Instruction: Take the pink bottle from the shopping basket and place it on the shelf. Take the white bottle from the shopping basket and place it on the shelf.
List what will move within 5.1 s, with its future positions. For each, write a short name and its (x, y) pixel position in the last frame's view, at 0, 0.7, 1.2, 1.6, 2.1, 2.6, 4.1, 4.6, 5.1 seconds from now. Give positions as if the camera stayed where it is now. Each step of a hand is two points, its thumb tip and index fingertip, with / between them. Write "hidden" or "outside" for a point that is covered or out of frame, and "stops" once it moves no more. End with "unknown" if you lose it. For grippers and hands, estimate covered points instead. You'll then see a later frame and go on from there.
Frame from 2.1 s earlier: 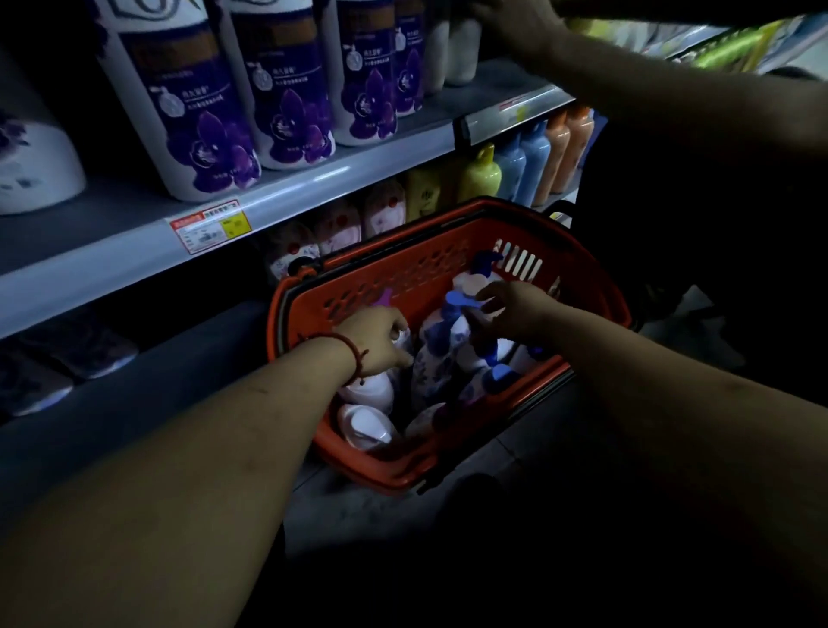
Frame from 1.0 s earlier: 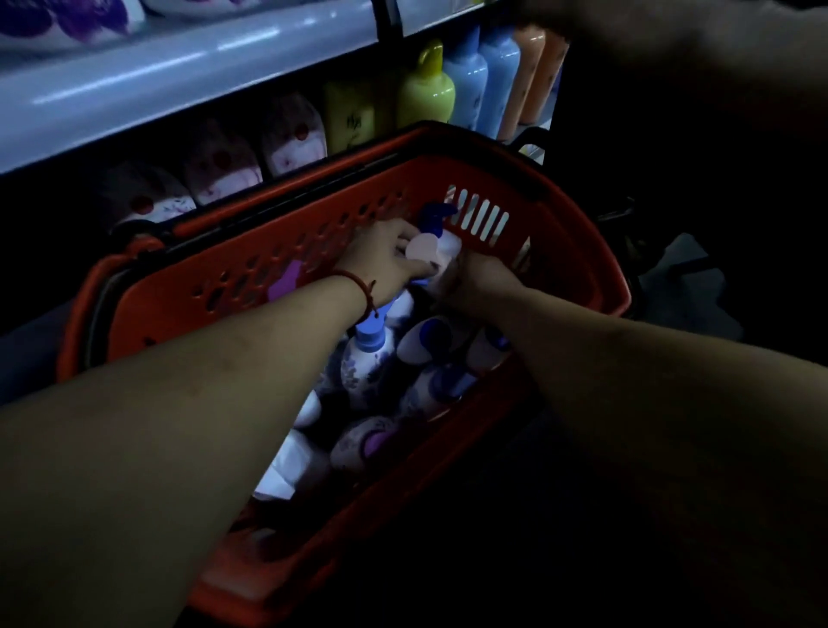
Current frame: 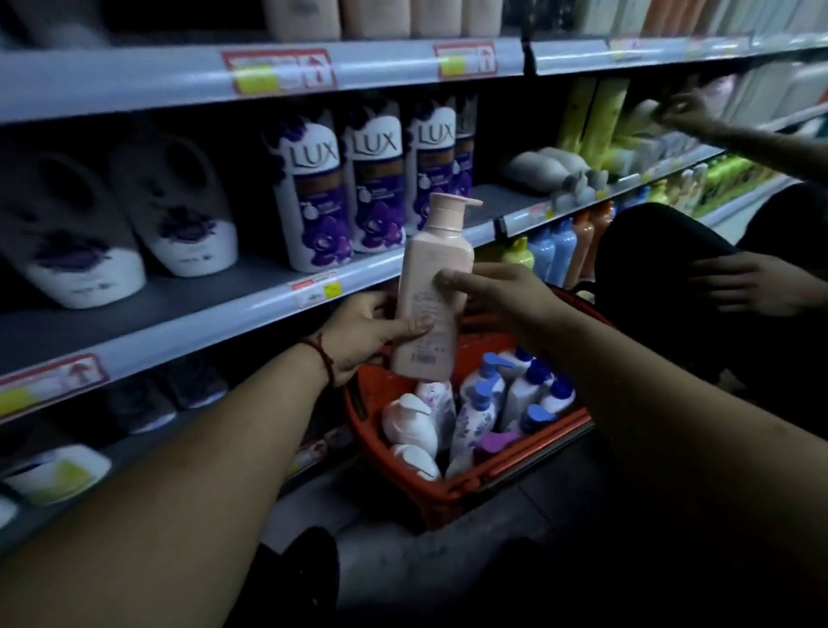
pink pump bottle: (432, 295) outside outside outside outside stops
left hand: (437, 329)/(425, 310) outside outside outside (225, 43)/outside (367, 248)/(354, 185) (525, 388)/(520, 358) (534, 395)/(538, 393) (533, 404)/(527, 394)
right hand: (441, 281)/(439, 286) (240, 7)/outside outside outside/(230, 2) (262, 29)/outside (402, 234)/(415, 165) (574, 394)/(570, 353) (571, 401)/(560, 368) (550, 403)/(542, 378)

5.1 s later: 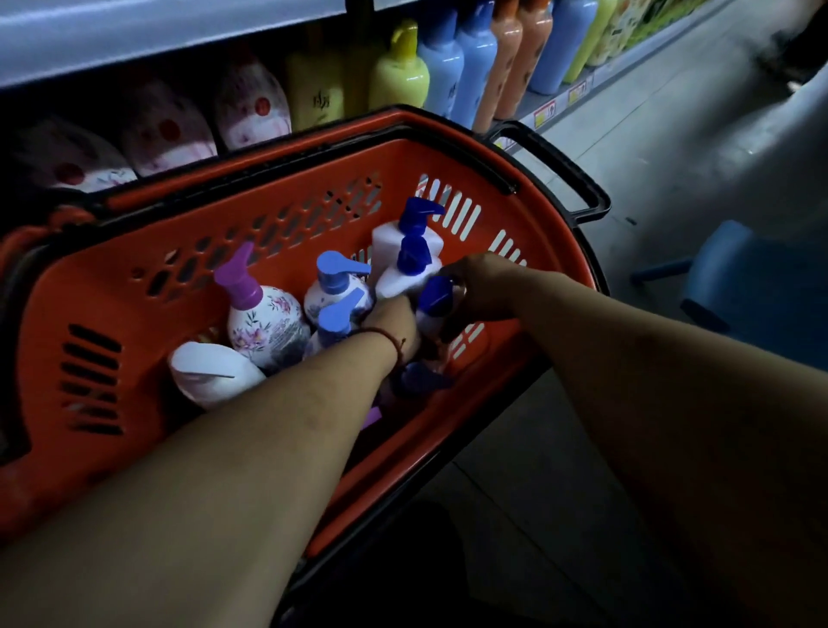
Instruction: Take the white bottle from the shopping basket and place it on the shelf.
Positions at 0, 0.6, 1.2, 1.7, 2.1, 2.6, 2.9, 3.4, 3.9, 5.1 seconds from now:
white Safeguard bottle with blue pump: (433, 317) (449, 248) outside hidden hidden hidden hidden hidden hidden hidden
left hand: (418, 325)/(411, 308) (473, 241)/(435, 212) outside unknown
right hand: (441, 328)/(433, 285) (470, 276)/(466, 235) outside/(83, 204) unknown

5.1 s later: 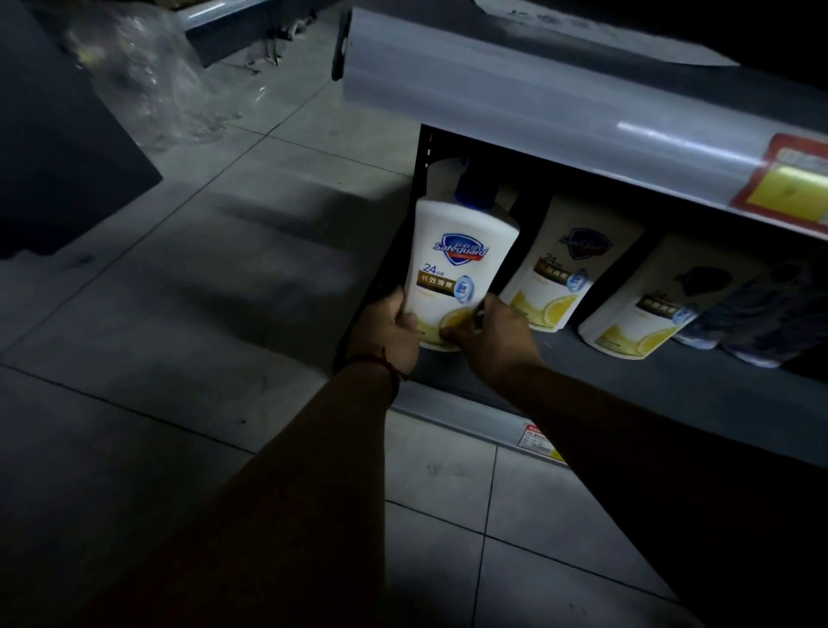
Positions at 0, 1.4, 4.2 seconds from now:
white Safeguard bottle with blue pump: (450, 269) (472, 273) (472, 273)
left hand: (411, 317)/(402, 291) outside outside
right hand: (446, 329)/(466, 310) outside outside

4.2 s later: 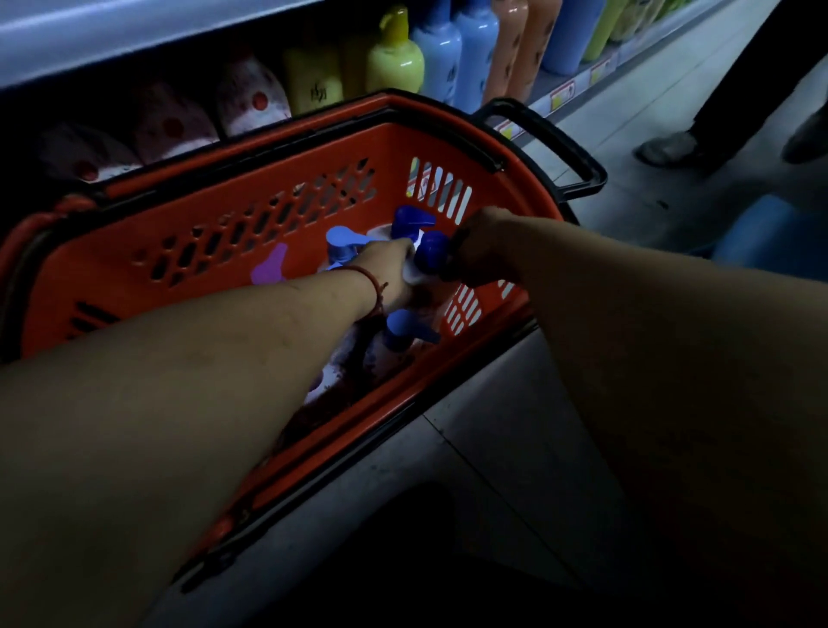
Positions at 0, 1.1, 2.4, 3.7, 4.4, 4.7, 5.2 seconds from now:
white Safeguard bottle with blue pump: (427, 265) hidden hidden hidden outside outside outside

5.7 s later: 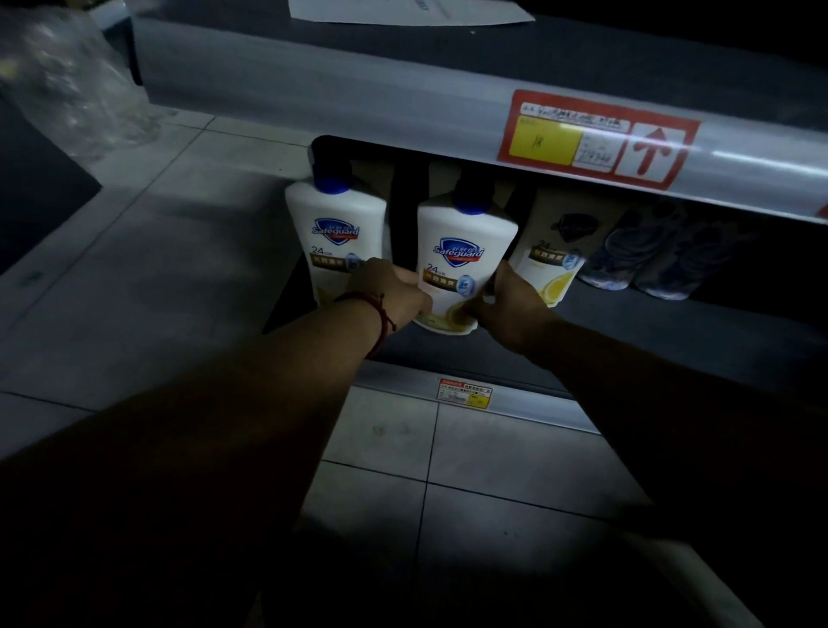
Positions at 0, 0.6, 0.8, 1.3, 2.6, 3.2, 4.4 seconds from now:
white Safeguard bottle with blue pump: (458, 263) (475, 266) stops
left hand: (429, 310)/(427, 289) (504, 335)/(499, 281) (649, 348)/(625, 270) outside outside outside unknown
right hand: (466, 306)/(478, 269) (541, 338)/(554, 273) (713, 349)/(712, 273) outside outside outside unknown

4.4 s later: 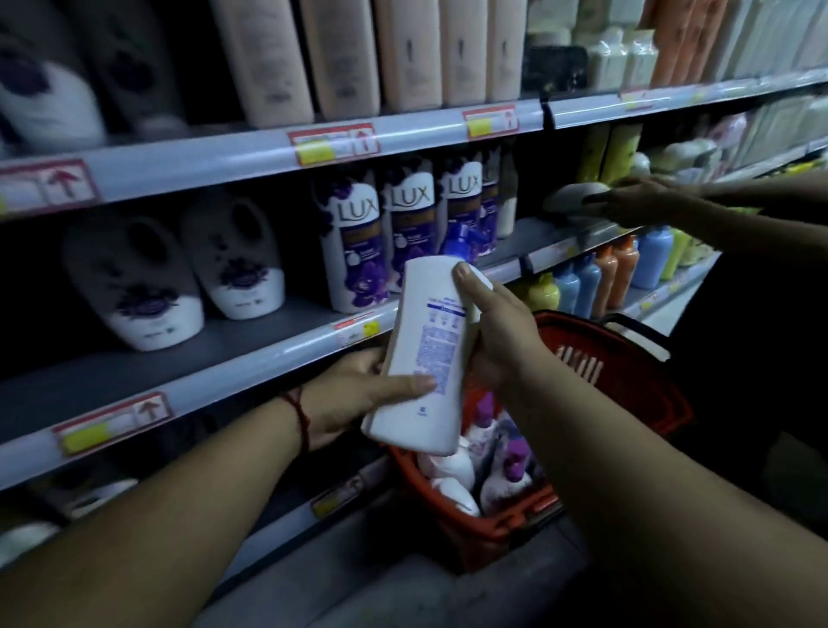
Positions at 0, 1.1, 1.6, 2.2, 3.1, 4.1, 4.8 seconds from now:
white Safeguard bottle with blue pump: (428, 350) (334, 414) (280, 434) (149, 573) (50, 572) (72, 528) (50, 530)
left hand: (433, 385)/(435, 363) (294, 406)/(320, 417) (275, 425)/(297, 429) (145, 586)/(146, 552) (57, 583)/(51, 566) (52, 583)/(51, 547) (35, 610)/(29, 574)
right hand: (451, 275)/(445, 281) (304, 377)/(328, 385) (283, 395)/(291, 405) (160, 555)/(161, 532) (61, 572)/(75, 538) (91, 559)/(109, 519) (110, 556)/(123, 500)

